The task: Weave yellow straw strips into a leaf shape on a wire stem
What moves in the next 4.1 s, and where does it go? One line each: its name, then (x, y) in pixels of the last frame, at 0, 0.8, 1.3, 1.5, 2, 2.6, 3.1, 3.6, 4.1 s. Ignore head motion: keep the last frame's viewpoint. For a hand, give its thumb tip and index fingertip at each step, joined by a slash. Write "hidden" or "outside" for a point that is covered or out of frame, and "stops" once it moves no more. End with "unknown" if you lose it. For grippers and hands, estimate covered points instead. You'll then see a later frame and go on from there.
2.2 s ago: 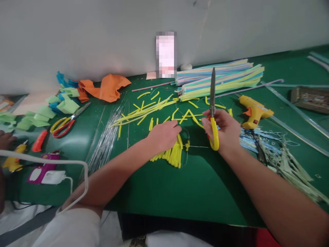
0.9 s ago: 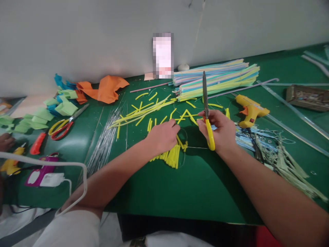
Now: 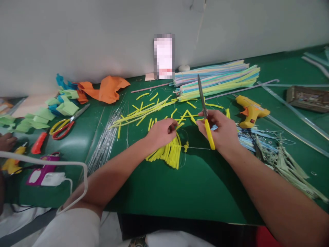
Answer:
scissors with red and yellow handles: (206, 116) (214, 130) (205, 135) (202, 135) (199, 135) (197, 136) (194, 135) (207, 120) (209, 121)
short yellow straw offcut: (180, 125) (181, 126) (181, 126) (181, 125) (179, 121) (178, 122) (177, 121) (162, 112) hidden
left hand: (171, 131)/(175, 127) (167, 118)/(165, 127) (174, 123)/(172, 124) (180, 128)/(179, 124) (176, 123)/(175, 125) (177, 125)/(175, 126) (175, 123)/(174, 124) (161, 112)/(165, 111) (172, 131)/(170, 130)
right hand: (195, 122)/(198, 115) (210, 143)/(212, 127) (206, 142)/(204, 133) (204, 141)/(202, 134) (201, 139)/(199, 136) (201, 137)/(198, 135) (198, 138)/(196, 132) (206, 126)/(210, 118) (185, 132)/(186, 130)

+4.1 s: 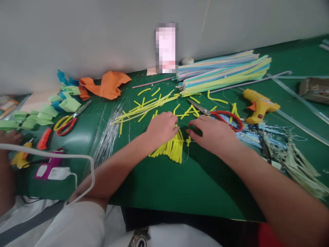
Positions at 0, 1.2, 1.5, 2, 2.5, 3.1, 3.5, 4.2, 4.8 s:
yellow woven leaf on wire stem: (169, 145) (168, 146) (169, 136) (183, 108) (195, 104) (181, 101) (179, 100) (183, 102) (187, 105)
left hand: (175, 127)/(172, 126) (181, 128)/(178, 131) (174, 124)/(174, 126) (182, 132)/(183, 140) (164, 104)/(165, 102) (171, 108)/(173, 104) (170, 106)/(171, 105) (174, 112)/(173, 110) (179, 115)/(177, 113)
right hand: (188, 128)/(189, 126) (189, 126)/(190, 125) (210, 108)/(198, 123) (195, 113)/(186, 117) (204, 110)/(205, 108) (196, 117)/(196, 110) (194, 119)/(195, 112) (198, 115)/(199, 106) (201, 112)/(201, 105)

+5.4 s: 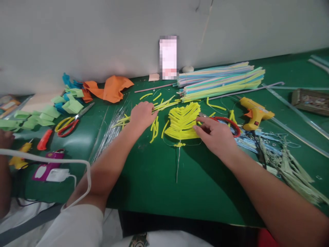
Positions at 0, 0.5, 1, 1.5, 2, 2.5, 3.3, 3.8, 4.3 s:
yellow woven leaf on wire stem: (183, 121) (179, 127) (179, 127) (178, 127) (181, 119) (184, 112) (185, 111) (183, 112) (180, 113)
long yellow straw strip: (154, 110) (150, 105) (135, 110) (129, 122) (155, 138) (159, 130) (170, 132) (151, 138) (150, 140)
left hand: (153, 111)/(151, 112) (146, 104)/(148, 104) (139, 108)/(143, 113) (131, 125)/(133, 130) (145, 134)/(145, 136) (148, 130)/(147, 135) (159, 133)/(158, 137) (165, 133)/(164, 136) (185, 136)/(180, 138)
right hand: (192, 125)/(192, 119) (191, 130)/(190, 122) (193, 128)/(194, 125) (190, 136)/(194, 137) (193, 127)/(197, 127) (196, 123)/(200, 122) (197, 121)/(200, 122) (195, 122)/(198, 121) (192, 126)/(195, 123)

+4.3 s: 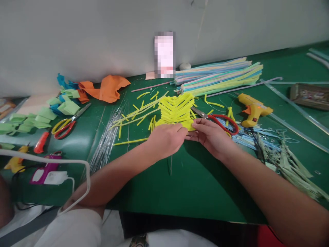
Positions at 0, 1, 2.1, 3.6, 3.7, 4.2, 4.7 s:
yellow woven leaf on wire stem: (177, 111) (200, 94) (181, 107) (185, 101) (185, 101) (183, 99) (188, 100)
long yellow straw strip: (147, 140) (185, 116) (175, 122) (193, 119) (192, 118) (186, 119) (190, 122)
left hand: (182, 135)/(178, 137) (167, 127)/(162, 138) (161, 110)/(159, 105) (174, 117)/(167, 106) (173, 117)/(168, 107) (170, 115)/(165, 110) (172, 118)/(166, 114)
right hand: (189, 124)/(192, 122) (210, 110)/(213, 111) (196, 117)/(198, 114) (209, 108)/(206, 113) (210, 108)/(208, 113) (196, 116)/(202, 106) (189, 125)/(189, 116)

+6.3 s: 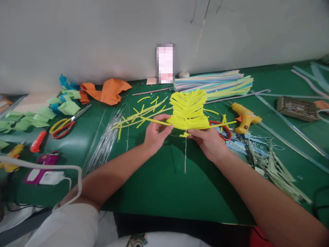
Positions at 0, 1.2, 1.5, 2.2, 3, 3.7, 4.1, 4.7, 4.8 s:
yellow woven leaf on wire stem: (189, 110) (191, 108) (191, 109) (196, 105) (184, 105) (180, 110) (180, 114) (178, 120) (178, 119)
long yellow straw strip: (188, 129) (193, 127) (193, 127) (198, 127) (190, 124) (192, 122) (192, 126) (181, 128) (182, 129)
left hand: (171, 126)/(167, 117) (168, 124)/(168, 121) (167, 122)/(169, 125) (166, 117)/(171, 124) (172, 120)/(172, 124) (167, 115)/(169, 121) (170, 124)/(164, 128) (179, 132)/(187, 123) (180, 135)/(187, 122)
right hand: (184, 130)/(185, 120) (188, 126)/(190, 115) (188, 126)/(189, 118) (191, 125)/(193, 116) (198, 121)/(198, 118) (208, 116)/(207, 119) (199, 120)/(196, 125) (180, 135)/(181, 142) (180, 134)/(181, 142)

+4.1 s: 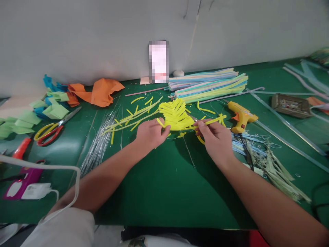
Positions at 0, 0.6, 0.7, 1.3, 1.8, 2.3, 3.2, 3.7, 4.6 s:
yellow woven leaf on wire stem: (176, 115) (175, 121) (174, 121) (175, 123) (176, 121) (175, 123) (177, 125) stops
long yellow straw strip: (189, 128) (178, 130) (179, 131) (183, 132) (181, 134) (179, 138) (171, 132) (176, 132) (174, 131)
left hand: (166, 126)/(160, 130) (176, 135)/(184, 124) (177, 138)/(184, 124) (166, 134)/(177, 130) (177, 134)/(186, 127) (178, 132)/(182, 130) (161, 113)/(165, 118) (173, 124)/(177, 122) (170, 121)/(175, 123)
right hand: (197, 121)/(193, 126) (177, 138)/(178, 145) (177, 137)/(179, 145) (176, 137)/(181, 145) (175, 138)/(176, 143) (172, 145)/(174, 145) (171, 147)/(176, 146) (168, 138)/(173, 146) (169, 146)/(173, 147)

